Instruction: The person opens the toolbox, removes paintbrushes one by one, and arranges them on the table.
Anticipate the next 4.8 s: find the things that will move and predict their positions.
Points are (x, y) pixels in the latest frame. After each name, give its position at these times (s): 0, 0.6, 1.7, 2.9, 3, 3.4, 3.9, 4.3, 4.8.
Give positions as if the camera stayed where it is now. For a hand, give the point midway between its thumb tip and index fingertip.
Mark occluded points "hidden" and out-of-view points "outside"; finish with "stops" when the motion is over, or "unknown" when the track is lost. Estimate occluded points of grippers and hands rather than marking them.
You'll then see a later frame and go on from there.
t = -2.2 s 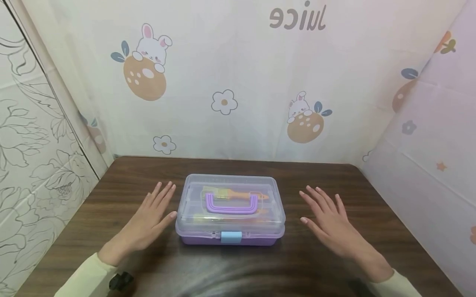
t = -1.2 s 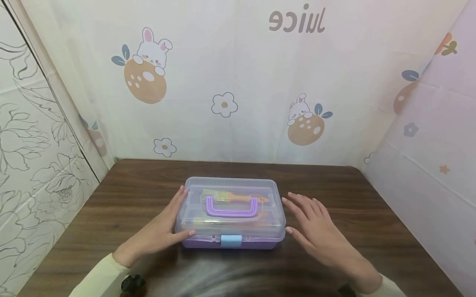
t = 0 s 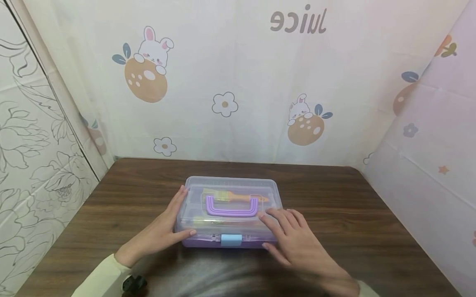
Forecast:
right hand: (269, 231) (259, 238) (241, 251) (232, 245) (232, 245) (231, 244) stops

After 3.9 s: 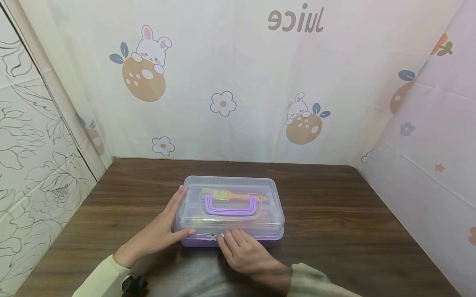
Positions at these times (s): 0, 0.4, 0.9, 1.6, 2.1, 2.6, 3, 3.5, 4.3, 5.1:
right hand: (229, 242) (229, 242) (228, 240) (228, 241) (229, 248) (228, 252) (233, 243) (253, 224) (275, 208) (276, 209)

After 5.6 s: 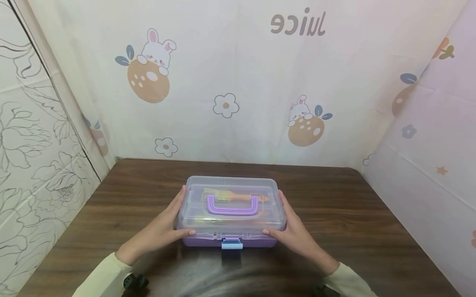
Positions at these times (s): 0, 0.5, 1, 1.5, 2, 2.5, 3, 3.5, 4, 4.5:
purple toolbox with clear lid: (232, 212) (232, 212) (232, 211) (232, 210) (232, 209) (233, 208) (233, 207) (234, 207) (233, 203) (233, 200)
left hand: (197, 209) (197, 208) (196, 204) (195, 198) (195, 192) (196, 187) (196, 188) (195, 182) (198, 170) (197, 161)
right hand: (279, 210) (280, 210) (281, 207) (281, 201) (281, 194) (287, 201) (288, 196) (288, 186) (288, 175) (290, 167)

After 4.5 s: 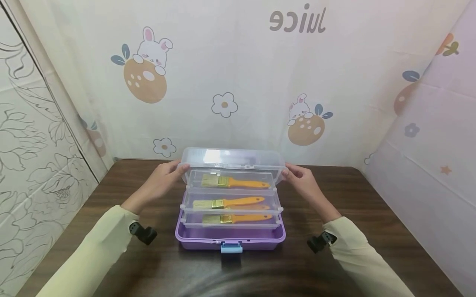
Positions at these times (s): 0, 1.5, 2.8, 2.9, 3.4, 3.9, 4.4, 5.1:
left hand: (194, 162) (189, 153) (193, 164) (193, 163) (195, 160) (197, 163) (196, 170) (195, 178)
right hand: (289, 167) (288, 159) (282, 164) (282, 165) (280, 166) (279, 169) (277, 173) (275, 177)

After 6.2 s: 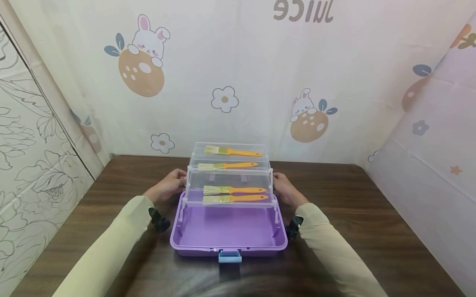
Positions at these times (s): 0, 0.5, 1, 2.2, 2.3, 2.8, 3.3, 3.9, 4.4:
right hand: (277, 176) (277, 177) (286, 175) (265, 174) (261, 175) (244, 187) (238, 201) stops

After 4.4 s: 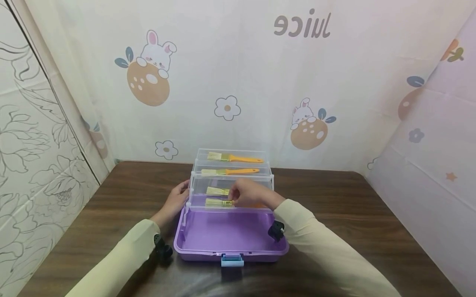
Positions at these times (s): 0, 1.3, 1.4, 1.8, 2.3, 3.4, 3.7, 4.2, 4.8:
orange-handled paintbrush: (238, 204) (243, 194) (244, 193) (254, 189) (274, 191) (293, 203) (290, 206) (285, 210) (284, 213)
right hand: (240, 205) (244, 194) (246, 194) (256, 190) (276, 187) (301, 195) (297, 199) (293, 204) (292, 206)

